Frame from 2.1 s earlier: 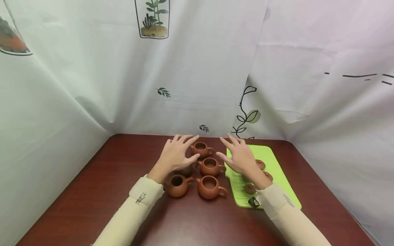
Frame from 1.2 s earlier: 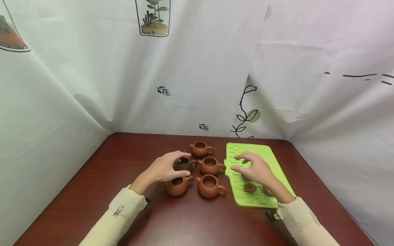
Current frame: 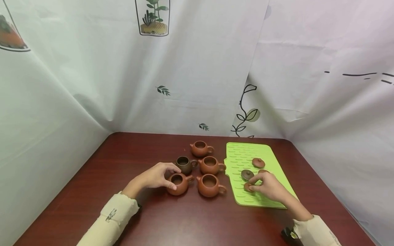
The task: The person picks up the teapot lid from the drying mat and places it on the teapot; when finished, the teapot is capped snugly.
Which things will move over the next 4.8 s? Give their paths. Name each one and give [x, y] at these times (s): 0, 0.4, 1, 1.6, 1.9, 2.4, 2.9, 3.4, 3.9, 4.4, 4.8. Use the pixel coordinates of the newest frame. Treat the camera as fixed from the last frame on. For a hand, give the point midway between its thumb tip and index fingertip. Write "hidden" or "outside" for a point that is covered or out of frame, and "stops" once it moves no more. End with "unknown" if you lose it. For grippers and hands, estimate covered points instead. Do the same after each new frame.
small reddish-brown clay teapot lid: [249, 187] [249, 187] [249, 188] [244, 182] [242, 178] [234, 174] [225, 172] [216, 172] [205, 175] [199, 175] [193, 175]
right hand: [247, 189] [247, 190] [247, 191] [244, 185] [241, 181] [234, 177] [224, 174] [214, 174] [204, 176] [197, 176] [191, 178]

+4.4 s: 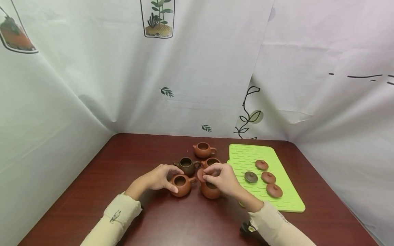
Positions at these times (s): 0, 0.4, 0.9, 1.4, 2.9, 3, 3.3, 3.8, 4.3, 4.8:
small reddish-brown clay teapot lid: [202, 176] [196, 176] [190, 178] [184, 179] [178, 180] [178, 180] [179, 180] [181, 179] hidden hidden
left hand: [178, 185] [178, 185] [178, 185] [178, 184] [178, 185] [178, 185] [178, 185] [182, 182] [196, 180] [205, 185]
right hand: [200, 177] [195, 179] [188, 179] [182, 181] [177, 182] [176, 182] [179, 182] [191, 180] [209, 178] [228, 182]

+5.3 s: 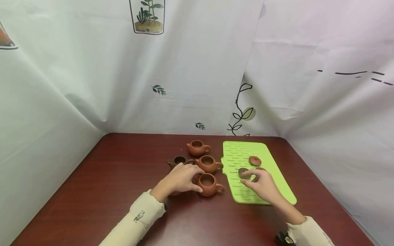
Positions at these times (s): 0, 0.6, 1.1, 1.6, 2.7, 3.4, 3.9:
reddish-brown clay teapot lid: [268, 186] [268, 186] [267, 185] [266, 185] [259, 185] [246, 183] [236, 182]
right hand: [239, 181] [255, 183] [260, 185] [265, 186] [258, 186] [246, 184] [237, 183]

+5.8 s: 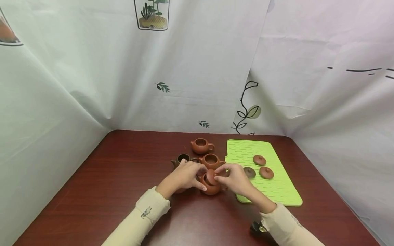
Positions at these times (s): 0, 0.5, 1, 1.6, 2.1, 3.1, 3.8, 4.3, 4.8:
left hand: [204, 184] [204, 184] [204, 184] [202, 182] [189, 162] [178, 160] [179, 163] stops
right hand: [212, 178] [209, 178] [208, 179] [213, 176] [229, 171] [243, 171] [247, 173] [248, 173] [245, 170]

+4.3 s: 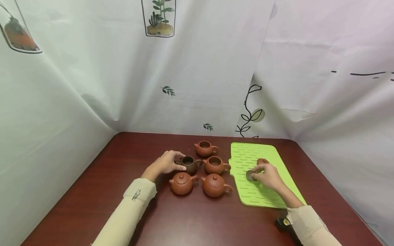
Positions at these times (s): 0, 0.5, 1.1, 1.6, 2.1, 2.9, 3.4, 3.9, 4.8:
dark brown clay teapot lid: [251, 176] [248, 172] [241, 168] [232, 165] [226, 163] [214, 160] [206, 160] [200, 160] [190, 158]
right hand: [251, 175] [248, 172] [240, 168] [231, 166] [224, 165] [214, 161] [206, 161] [198, 161] [189, 159]

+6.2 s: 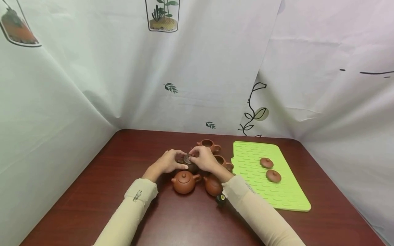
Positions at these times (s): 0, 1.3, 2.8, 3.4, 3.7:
left hand: [185, 163] [189, 158] [213, 164] stops
right hand: [185, 158] [195, 158] [248, 167] [266, 169] [271, 172]

